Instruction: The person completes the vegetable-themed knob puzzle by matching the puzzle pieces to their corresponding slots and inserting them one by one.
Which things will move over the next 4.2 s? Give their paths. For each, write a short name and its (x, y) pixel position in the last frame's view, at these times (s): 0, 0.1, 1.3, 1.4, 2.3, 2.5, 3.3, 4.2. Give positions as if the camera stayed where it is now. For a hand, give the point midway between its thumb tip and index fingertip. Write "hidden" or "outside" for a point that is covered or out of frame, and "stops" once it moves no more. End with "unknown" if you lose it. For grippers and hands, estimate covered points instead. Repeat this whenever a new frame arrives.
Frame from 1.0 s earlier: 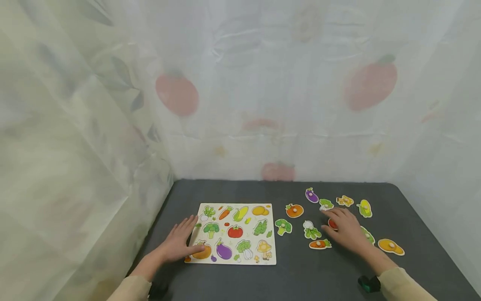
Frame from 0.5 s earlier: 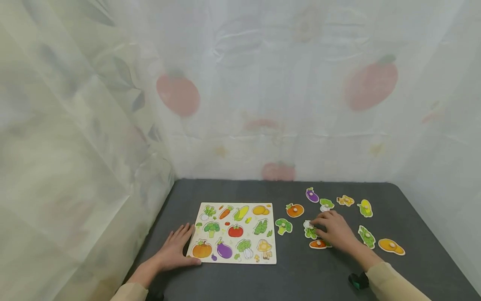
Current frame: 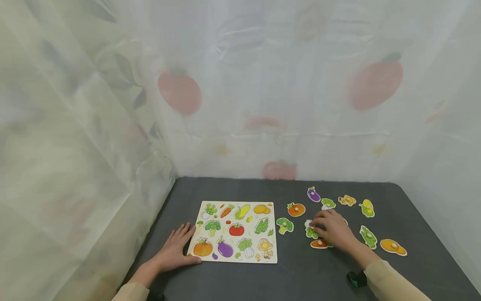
white radish puzzle piece: (311, 229) (311, 229) (310, 226) (310, 227) (310, 226) (309, 226) (255, 206) (213, 210)
right hand: (308, 229) (308, 229) (308, 228) (308, 228) (307, 228) (306, 227) (250, 208) (210, 211)

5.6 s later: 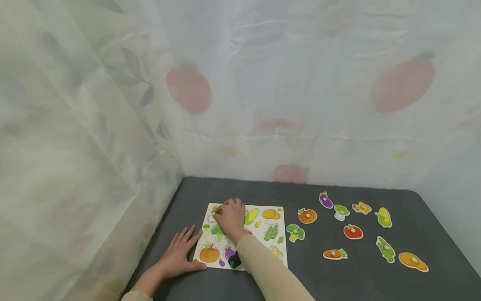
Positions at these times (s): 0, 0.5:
right hand: (209, 214) (226, 203)

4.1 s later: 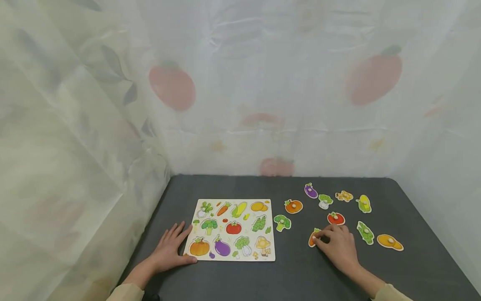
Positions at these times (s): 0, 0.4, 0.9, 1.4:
orange carrot puzzle piece: (315, 237) (304, 224) (258, 204) (238, 203)
right hand: (310, 241) (300, 228) (254, 206) (231, 205)

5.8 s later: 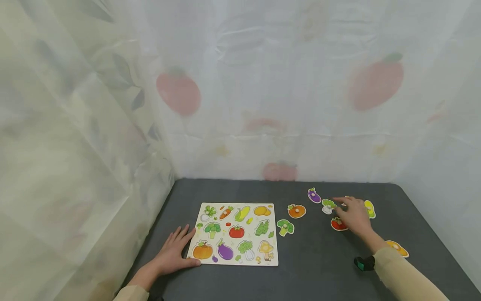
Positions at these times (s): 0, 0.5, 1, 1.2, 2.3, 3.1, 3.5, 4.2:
yellow corn puzzle piece: (369, 209) (369, 209) (367, 208) (367, 208) (367, 209) (367, 209) (367, 208) (359, 202)
right hand: (331, 204) (368, 207) (371, 208) (371, 208) (370, 209) (370, 209) (370, 209) (360, 203)

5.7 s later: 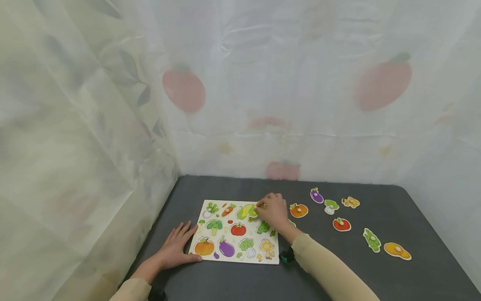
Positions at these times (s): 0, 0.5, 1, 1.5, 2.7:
yellow corn puzzle piece: (255, 211) (245, 212) stops
right hand: (251, 209) (242, 210) stops

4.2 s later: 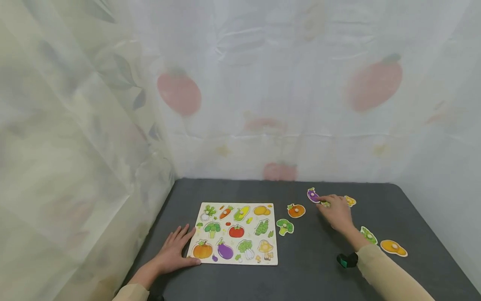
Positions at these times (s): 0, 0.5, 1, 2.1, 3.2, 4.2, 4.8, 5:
golden potato puzzle piece: (394, 248) (394, 248) (394, 248) (393, 247) (393, 247) (320, 209) (292, 208) (284, 207)
right hand: (313, 203) (351, 209) (380, 224) (390, 247) (391, 247) (317, 212) (287, 209) (278, 209)

